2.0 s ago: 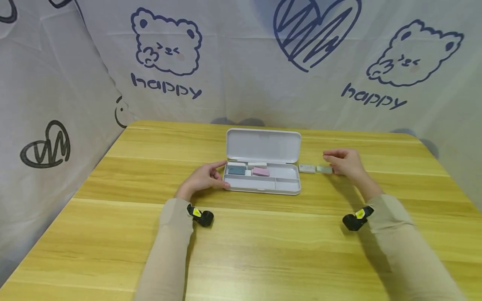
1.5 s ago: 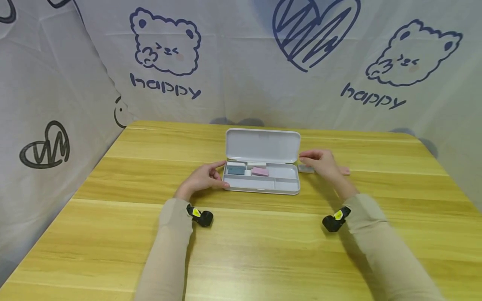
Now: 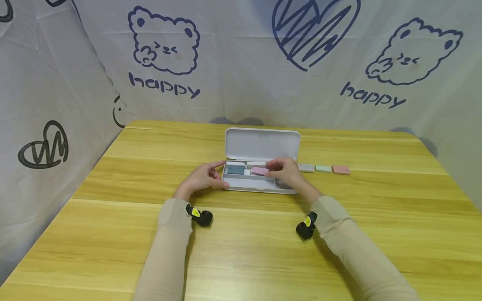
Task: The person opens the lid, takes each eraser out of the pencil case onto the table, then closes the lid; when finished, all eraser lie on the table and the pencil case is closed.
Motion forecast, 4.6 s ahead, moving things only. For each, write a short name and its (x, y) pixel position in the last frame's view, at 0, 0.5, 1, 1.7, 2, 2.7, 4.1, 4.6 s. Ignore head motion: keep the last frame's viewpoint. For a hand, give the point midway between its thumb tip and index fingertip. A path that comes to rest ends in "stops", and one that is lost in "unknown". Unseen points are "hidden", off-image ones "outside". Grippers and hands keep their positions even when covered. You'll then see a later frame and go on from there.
light pink eraser: (259, 171) (259, 171) (260, 169) (275, 161) (287, 160) (306, 167) (308, 175) (309, 176)
right hand: (263, 169) (263, 170) (264, 168) (279, 159) (291, 158) (309, 165) (310, 174) (307, 170)

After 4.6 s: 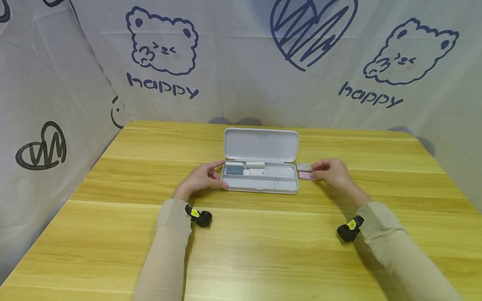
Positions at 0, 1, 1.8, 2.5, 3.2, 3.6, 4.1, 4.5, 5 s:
plain white eraser: (255, 165) (255, 165) (255, 165) (255, 165) (255, 164) (257, 162) (262, 159) (267, 162) (284, 163)
right hand: (306, 170) (284, 164) (265, 162) (260, 164) (260, 163) (262, 159) (267, 157) (272, 157) (289, 159)

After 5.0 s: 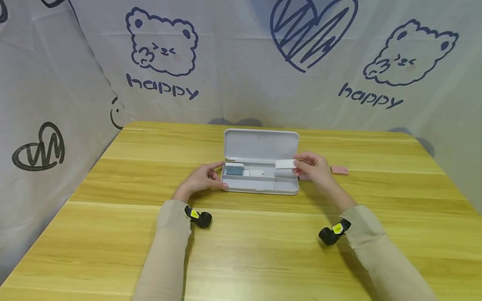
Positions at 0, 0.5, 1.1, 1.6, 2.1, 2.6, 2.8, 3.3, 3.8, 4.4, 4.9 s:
plain white eraser: (285, 164) (306, 164) (323, 169) (326, 176) stops
right hand: (290, 160) (309, 160) (325, 164) (328, 171) (327, 175) (327, 177) (327, 176) (321, 169) (306, 162) (281, 161) (265, 164)

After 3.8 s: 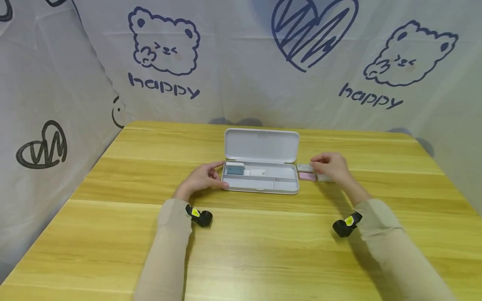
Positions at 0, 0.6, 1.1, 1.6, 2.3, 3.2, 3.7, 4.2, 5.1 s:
white eraser with small printed mark: (258, 172) (258, 172) (258, 172) (258, 172) (257, 172) (257, 172) (258, 171) (264, 169) (283, 172)
right hand: (306, 162) (282, 160) (266, 164) (262, 166) (260, 170) (259, 169) (261, 168) (266, 165) (286, 167)

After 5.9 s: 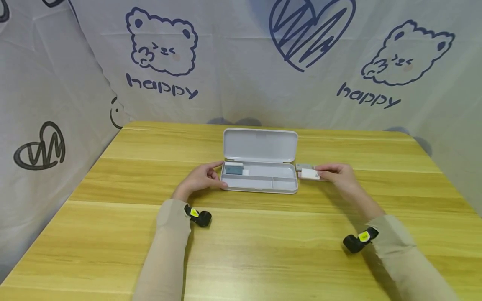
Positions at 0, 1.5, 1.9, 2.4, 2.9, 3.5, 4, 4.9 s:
white eraser with small printed mark: (310, 174) (346, 176) stops
right hand: (310, 169) (345, 170) (342, 171) (345, 169) (335, 163) (316, 159) (297, 157) (257, 160)

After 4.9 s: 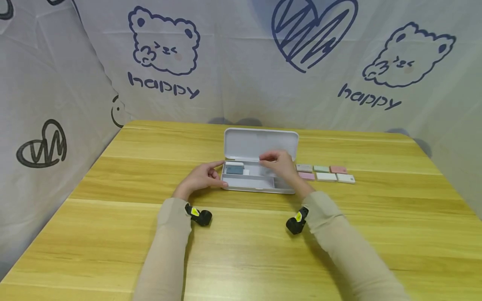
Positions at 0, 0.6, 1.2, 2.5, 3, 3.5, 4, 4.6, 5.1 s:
teal blue eraser: (234, 169) (234, 169) (235, 170) (234, 169) (236, 167) (250, 163) (271, 163) (297, 166) (307, 175)
right hand: (258, 160) (242, 168) (241, 170) (238, 169) (240, 166) (255, 163) (274, 162) (300, 166) (309, 174)

